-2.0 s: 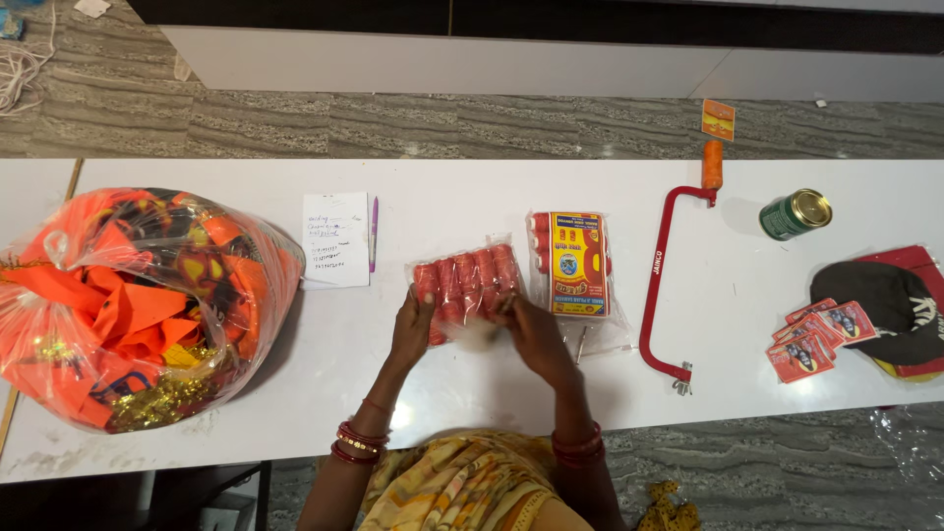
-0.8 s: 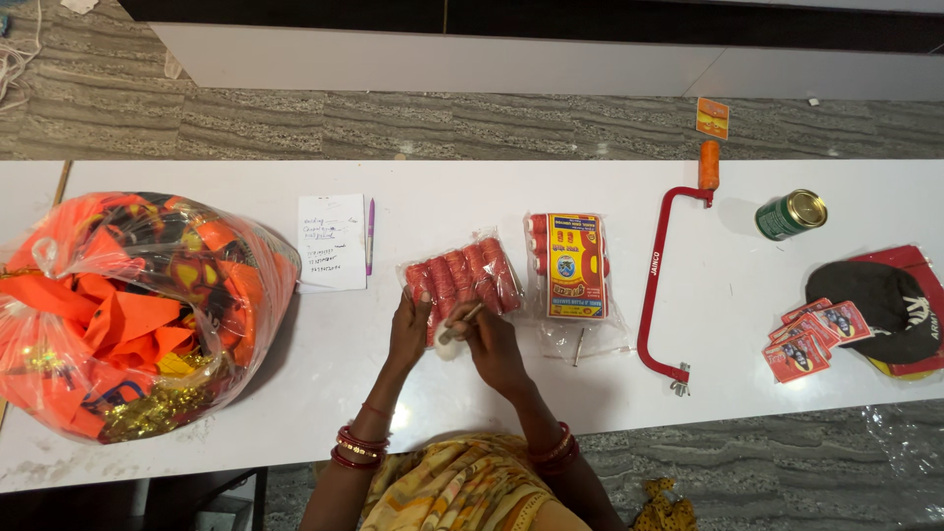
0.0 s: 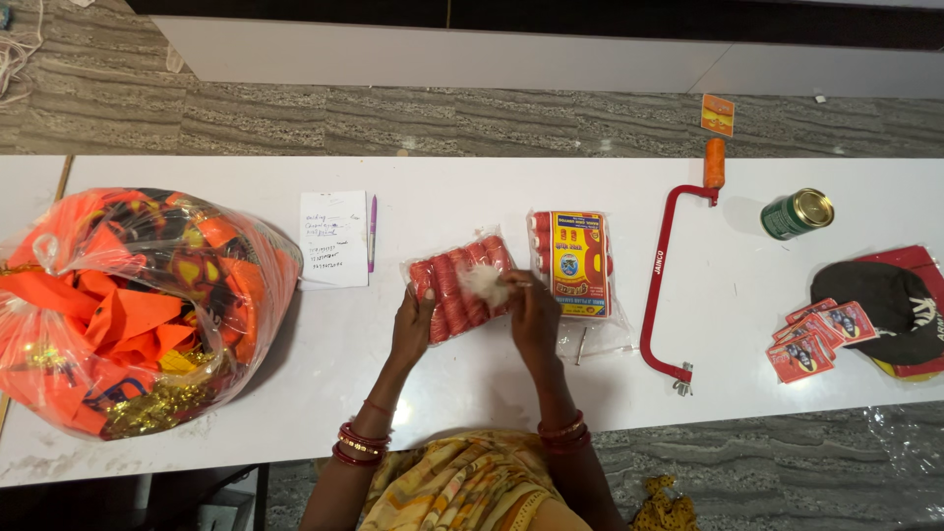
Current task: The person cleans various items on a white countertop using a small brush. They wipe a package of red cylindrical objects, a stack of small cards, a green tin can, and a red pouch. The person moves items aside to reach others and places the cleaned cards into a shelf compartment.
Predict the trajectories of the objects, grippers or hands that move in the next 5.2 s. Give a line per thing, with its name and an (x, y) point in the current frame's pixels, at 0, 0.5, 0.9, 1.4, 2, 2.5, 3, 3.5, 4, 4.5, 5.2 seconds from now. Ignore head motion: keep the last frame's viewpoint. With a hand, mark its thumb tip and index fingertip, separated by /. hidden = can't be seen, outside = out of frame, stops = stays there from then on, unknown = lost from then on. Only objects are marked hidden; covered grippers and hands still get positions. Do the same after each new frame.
small brush with fluffy white head: (496, 285) (498, 281) (509, 275) (467, 309) (490, 298) (499, 278) (520, 310) (489, 317) (497, 301) (501, 315) (450, 325)
left hand: (430, 290)/(432, 281) (428, 290)/(431, 279) (427, 289)/(429, 277) (428, 293)/(430, 274) (433, 291)/(432, 285) (431, 289)/(432, 279) (432, 292)/(431, 286) (431, 290)/(433, 283) (428, 291)/(429, 277) (430, 292)/(431, 283) (407, 296)/(425, 288)
right hand: (513, 284)/(507, 280) (528, 286)/(518, 279) (530, 275)/(525, 275) (498, 298)/(494, 293) (515, 294)/(507, 283) (499, 300)/(497, 296) (534, 288)/(532, 289) (516, 292)/(510, 298) (504, 296)/(496, 302) (518, 297)/(514, 302) (476, 352)/(467, 353)

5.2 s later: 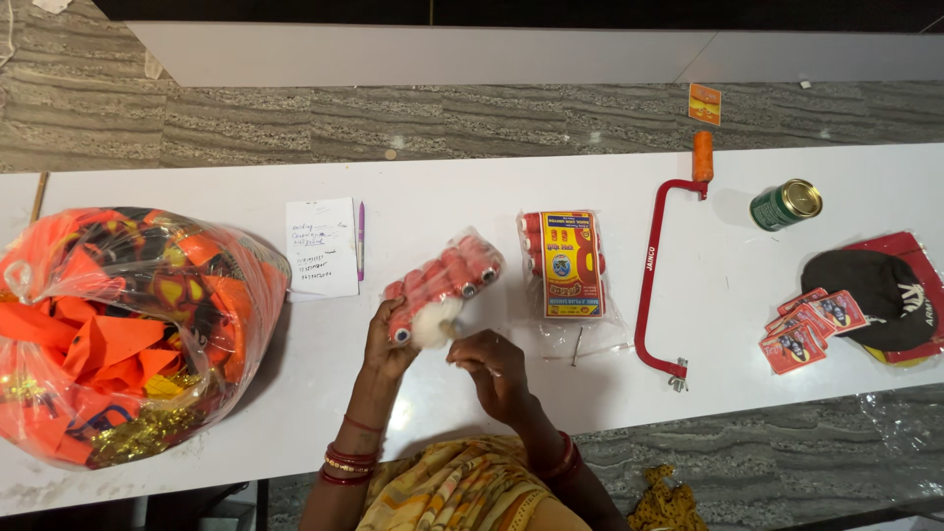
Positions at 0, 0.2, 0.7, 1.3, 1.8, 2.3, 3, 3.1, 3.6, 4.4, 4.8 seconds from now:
clear pack of red thread spools: (444, 283) (436, 280) (446, 305) (424, 288) (416, 278) (416, 278) (400, 263) (394, 254) stops
thread spool pack with yellow label: (565, 264) (565, 264) (565, 264) (565, 264) (562, 259) (554, 277) (541, 282) (539, 280) (539, 280) (540, 273) (525, 331)
small brush with fluffy white head: (445, 327) (542, 274) (524, 273) (608, 291) (628, 298) (608, 300) (619, 316) (601, 334) (558, 347) (598, 359) (642, 315)
small thin metal screwdriver: (575, 345) (575, 345) (575, 345) (575, 345) (575, 345) (532, 355) (489, 342) (489, 345) (484, 350) (330, 324) (330, 324)
left hand: (398, 300)/(416, 291) (393, 297)/(410, 289) (408, 312)/(418, 301) (393, 300)/(338, 279) (556, 348)/(569, 305) (488, 331)/(497, 323) (468, 327)/(467, 305) (480, 336)/(471, 326) (479, 357)/(473, 352) (446, 330)/(469, 314) (509, 263)/(506, 260)
right hand: (472, 353)/(464, 355) (539, 315)/(530, 307) (511, 309)/(507, 300) (640, 310)/(634, 301) (644, 318)/(638, 307) (642, 317)/(632, 306) (623, 313)/(615, 306) (612, 324)/(602, 320) (545, 341)/(541, 329) (541, 366)/(537, 357) (633, 292)/(636, 293)

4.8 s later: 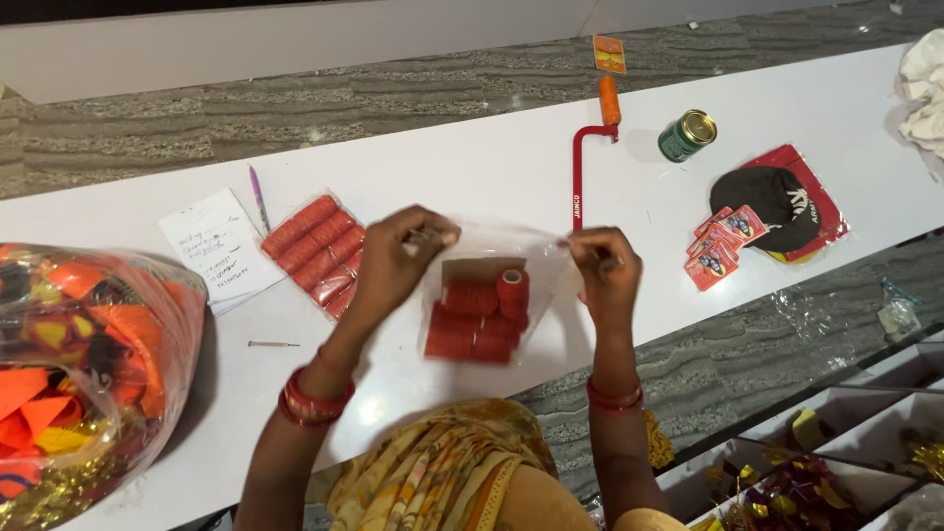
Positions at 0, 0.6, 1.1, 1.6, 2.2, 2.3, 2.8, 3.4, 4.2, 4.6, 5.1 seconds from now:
thread spool pack with yellow label: (479, 307) (489, 235) (466, 309) (469, 323) (461, 331) (461, 332) (461, 320) (444, 343) (471, 318) (469, 270) (476, 250)
small brush with fluffy white head: (587, 268) (590, 262) (554, 280) (536, 298) (531, 312) (533, 316) (531, 299) (516, 319) (564, 301) (559, 329) (594, 307)
left hand: (451, 242)/(448, 239) (455, 215)/(453, 212) (454, 335)/(457, 286) (454, 326)/(450, 289) (449, 328)/(436, 288) (448, 333)/(444, 294) (444, 327)/(440, 291) (446, 336)/(441, 293) (433, 289)/(451, 292) (442, 331)/(445, 322) (465, 347)/(464, 319)
right hand: (576, 249)/(578, 249) (586, 244)/(587, 243) (525, 288)/(529, 265) (525, 335)/(516, 292) (510, 333)/(526, 310) (515, 335)/(524, 311) (524, 302)/(527, 293) (505, 326)/(508, 315) (551, 276)/(557, 274) (539, 332)/(543, 325) (587, 302)/(574, 298)

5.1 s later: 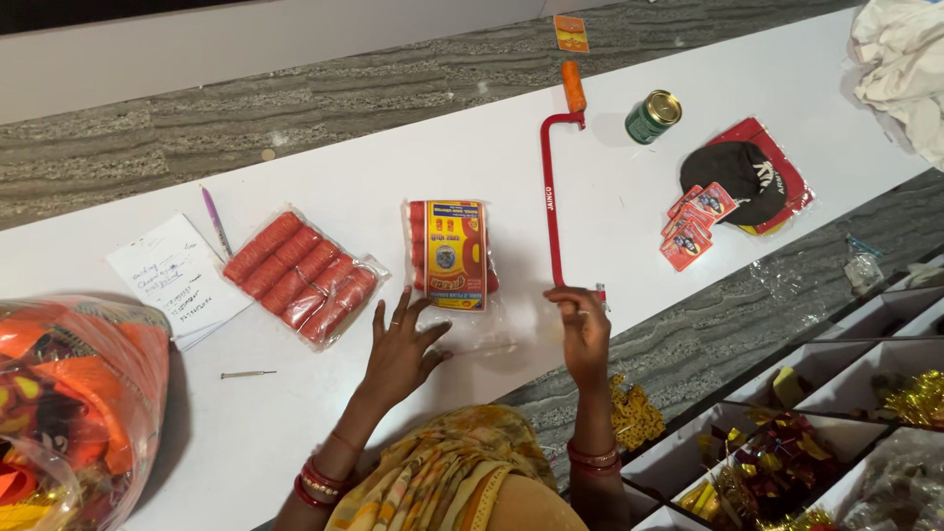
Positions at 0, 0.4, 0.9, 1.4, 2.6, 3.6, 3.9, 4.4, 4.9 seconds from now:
thread spool pack with yellow label: (450, 258) (451, 259) (451, 259) (454, 258) (445, 256) (437, 238) stops
small brush with fluffy white head: (572, 308) (503, 308) (583, 306) (581, 350) (434, 341) (424, 334) (456, 327) (450, 340) (402, 338)
left hand: (446, 357)/(443, 328) (427, 356)/(425, 337) (417, 357)/(424, 341) (424, 360)/(430, 350) (405, 349)/(408, 330) (404, 337)/(407, 337) (406, 336)/(409, 333) (397, 344)/(403, 329) (397, 340)/(402, 318)
right hand: (565, 304)/(552, 300) (550, 305)/(526, 302) (579, 310)/(569, 310) (519, 348)/(513, 338) (430, 350)/(435, 340) (424, 334)/(428, 330) (466, 323)/(463, 318) (453, 335)/(448, 328) (411, 345)/(412, 335)

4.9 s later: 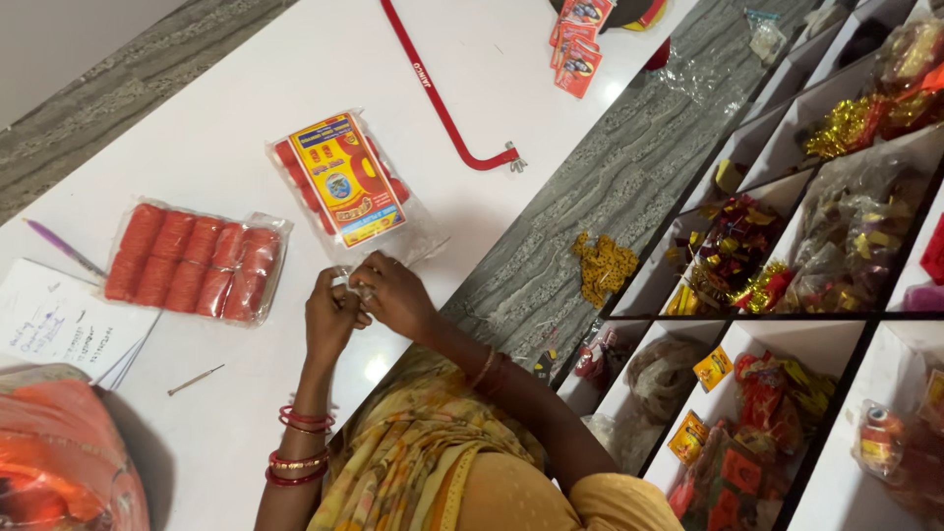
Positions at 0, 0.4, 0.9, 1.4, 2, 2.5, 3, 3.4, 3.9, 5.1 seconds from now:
small brush with fluffy white head: (354, 289) (421, 242) (382, 273) (410, 256) (442, 240) (400, 273) (402, 261) (374, 295) (428, 255) (437, 259)
left hand: (354, 293)/(350, 272) (359, 286)/(355, 269) (356, 284)/(352, 266) (357, 283)/(346, 262) (359, 281)/(339, 248) (357, 280)/(335, 248) (360, 280)/(338, 249) (362, 298)/(335, 254) (360, 288)/(328, 245) (360, 300)/(358, 289)
right hand: (367, 292)/(363, 281) (429, 234)/(431, 232) (386, 278)/(382, 265) (403, 261)/(400, 251) (440, 242)/(439, 236) (402, 270)/(392, 259) (404, 265)/(403, 262) (380, 299)/(373, 290) (427, 257)/(420, 246) (452, 263)/(437, 248)

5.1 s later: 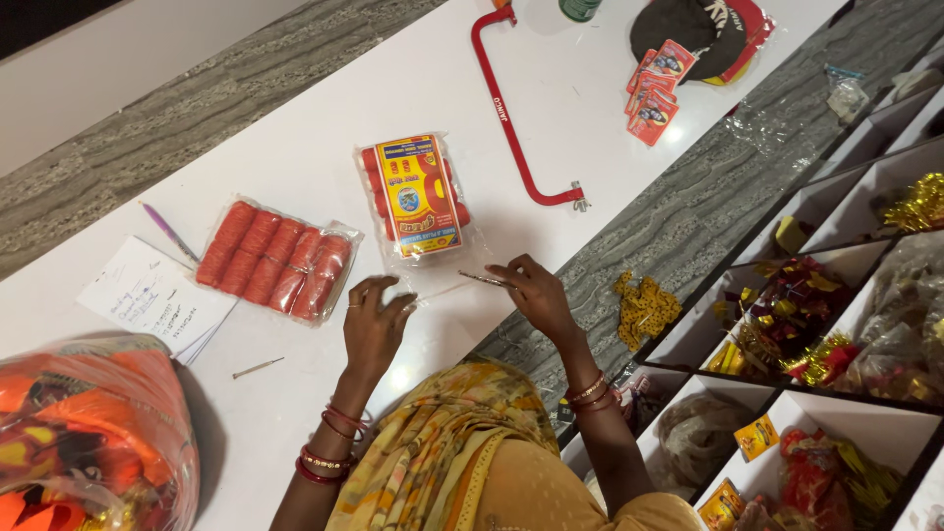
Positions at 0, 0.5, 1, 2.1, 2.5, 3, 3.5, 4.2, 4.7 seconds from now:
thread spool pack with yellow label: (415, 198) (416, 199) (416, 200) (415, 203) (419, 207) (418, 211) (415, 211) (417, 240) (414, 240)
small brush with fluffy white head: (490, 280) (484, 283) (499, 247) (483, 239) (488, 241) (506, 238) (490, 239) (490, 257) (490, 254)
left hand: (411, 309)/(411, 299) (409, 305)/(411, 298) (396, 286)/(393, 286) (392, 278)/(381, 281) (393, 280)/(369, 259) (394, 286)/(376, 262) (393, 280)/(385, 267) (404, 263)/(391, 257) (403, 262)/(391, 254)
right hand: (503, 286)/(491, 270) (509, 288)/(485, 278) (491, 262)/(495, 260) (468, 258)/(484, 261) (477, 260)/(494, 260) (487, 259)/(491, 248) (474, 257)/(481, 244) (483, 274)/(478, 264) (480, 268)/(476, 262)

